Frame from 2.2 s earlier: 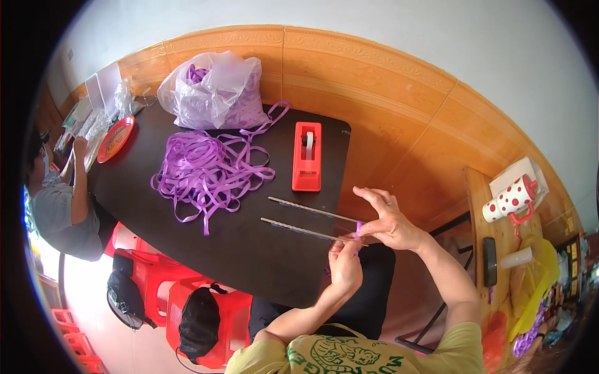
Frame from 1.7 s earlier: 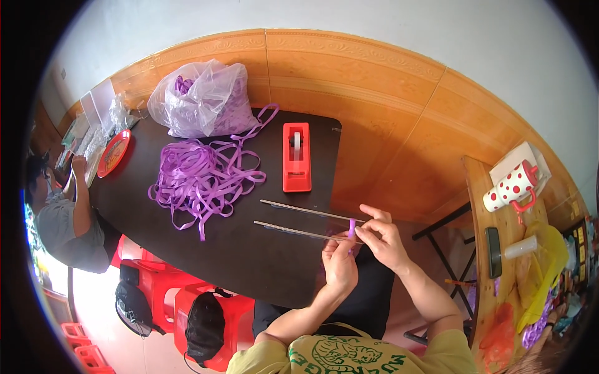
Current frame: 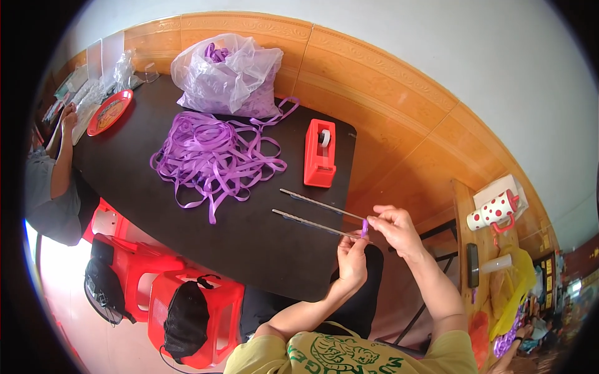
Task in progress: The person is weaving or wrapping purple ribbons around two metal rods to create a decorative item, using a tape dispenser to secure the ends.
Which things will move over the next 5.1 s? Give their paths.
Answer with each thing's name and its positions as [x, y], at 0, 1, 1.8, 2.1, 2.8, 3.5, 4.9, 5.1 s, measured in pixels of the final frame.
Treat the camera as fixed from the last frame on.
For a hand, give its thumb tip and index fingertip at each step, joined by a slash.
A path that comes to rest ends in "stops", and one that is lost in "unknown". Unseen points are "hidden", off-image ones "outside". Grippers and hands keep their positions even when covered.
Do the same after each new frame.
purple ribbon strip: hidden hidden hidden hidden hidden hidden [218, 207] [205, 168]
left hand: [366, 236]/[364, 234] [364, 237]/[363, 235] [363, 236]/[362, 235] [361, 237]/[362, 235] [361, 237]/[360, 236] [363, 258]/[364, 254] [222, 210]/[217, 204] [209, 150]/[211, 155]
right hand: [371, 221]/[373, 229] [371, 223]/[367, 218] [370, 230]/[370, 231] [371, 233]/[370, 231] [372, 236]/[368, 231] [370, 227]/[370, 217] [347, 235]/[350, 231] [367, 235]/[368, 231]

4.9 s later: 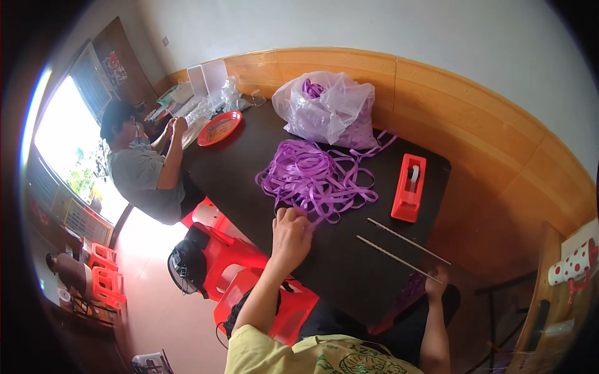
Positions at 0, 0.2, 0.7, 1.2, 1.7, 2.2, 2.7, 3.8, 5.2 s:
purple ribbon strip: [312, 223] [300, 191] [377, 249] [458, 306] [438, 311] [450, 308] [443, 305] [430, 267] [429, 266]
left hand: [314, 226]/[311, 220] [304, 177]/[306, 181] [399, 153]/[408, 154] [430, 301]/[435, 303] [396, 335]/[400, 339] [440, 316]/[445, 301] [436, 308]/[441, 305] [426, 275]/[429, 271] [422, 279]/[427, 282]
right hand: [434, 271]/[437, 267] [451, 275]/[452, 270] [468, 280]/[473, 271] [468, 321]/[469, 314] [470, 291]/[471, 291] [448, 312]/[448, 304] [454, 304]/[453, 301] [432, 255]/[431, 252] [397, 311]/[395, 311]

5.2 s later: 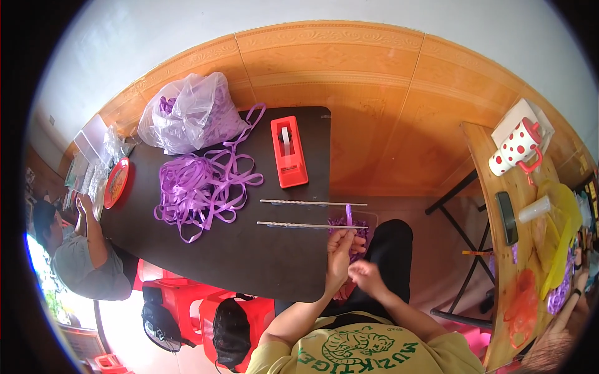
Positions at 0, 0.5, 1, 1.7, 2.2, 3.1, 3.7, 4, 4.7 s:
purple ribbon strip: [349, 217] [351, 221] [351, 256] [354, 256] [351, 252] [352, 255] [351, 259] stops
left hand: [350, 232]/[357, 232] [351, 232]/[358, 232] [349, 230]/[354, 229] [353, 234]/[358, 233] [354, 264]/[359, 263] [345, 225]/[352, 219] [349, 235]/[353, 230] [355, 267]/[358, 267] [350, 307]/[347, 308]
right hand: [350, 271]/[348, 272] [359, 264]/[359, 259] [349, 313]/[352, 308] [359, 318]/[355, 309] [357, 318]/[352, 312] [360, 318]/[355, 313] [357, 324]/[349, 321] [356, 324]/[346, 323] [357, 329]/[347, 319]

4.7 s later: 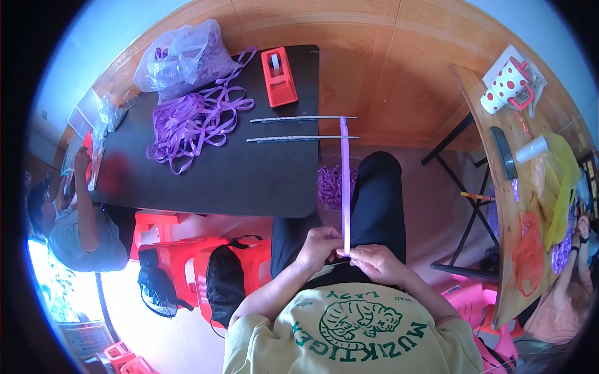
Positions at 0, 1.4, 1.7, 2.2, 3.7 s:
purple ribbon strip: [345, 187] [349, 179] [350, 178] [348, 174] [348, 181]
right hand: [355, 263]/[343, 251] [346, 243]/[343, 240] [345, 246]/[343, 243] [343, 239]/[337, 236] [343, 213]/[341, 211]

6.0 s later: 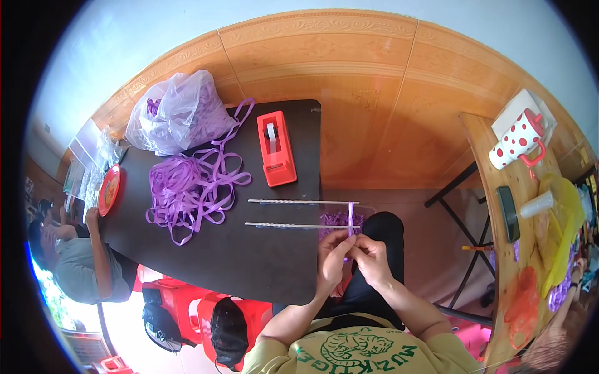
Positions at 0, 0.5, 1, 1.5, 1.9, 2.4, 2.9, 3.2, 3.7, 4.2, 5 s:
left hand: [351, 237]/[353, 233] [352, 238]/[355, 236] [352, 243]/[353, 241] [353, 245]/[355, 246] [352, 247]/[353, 248] [354, 248]/[355, 248] [356, 235]/[360, 234] [356, 248]/[357, 250] [351, 245]/[353, 248] [351, 244]/[353, 246] [349, 237]/[352, 238]
right hand: [349, 247]/[348, 251] [350, 258]/[349, 263] [350, 267]/[351, 273] [350, 266]/[354, 271] [367, 230]/[366, 228] [352, 211]/[352, 213] [346, 221]/[345, 222] [352, 224]/[352, 223] [353, 211]/[351, 210] [346, 213]/[347, 212] [346, 222]/[344, 219]

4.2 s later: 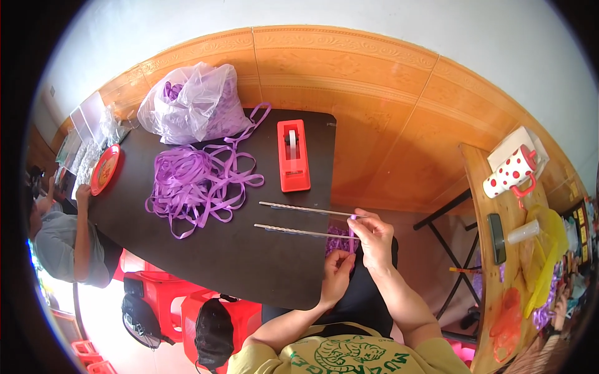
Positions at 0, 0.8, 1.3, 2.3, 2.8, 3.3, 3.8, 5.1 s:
left hand: [352, 255]/[353, 258] [351, 248]/[353, 250] [349, 255]/[349, 254] [343, 255]/[343, 253] [341, 262]/[342, 258] [341, 263]/[342, 260] [339, 267]/[340, 265] [353, 302]/[351, 278]
right hand: [351, 225]/[352, 224] [351, 234]/[349, 231] [350, 232]/[346, 230] [356, 245]/[347, 241] [341, 258]/[345, 254] [345, 259]/[347, 257] [341, 264]/[345, 260] [346, 272]/[347, 274]

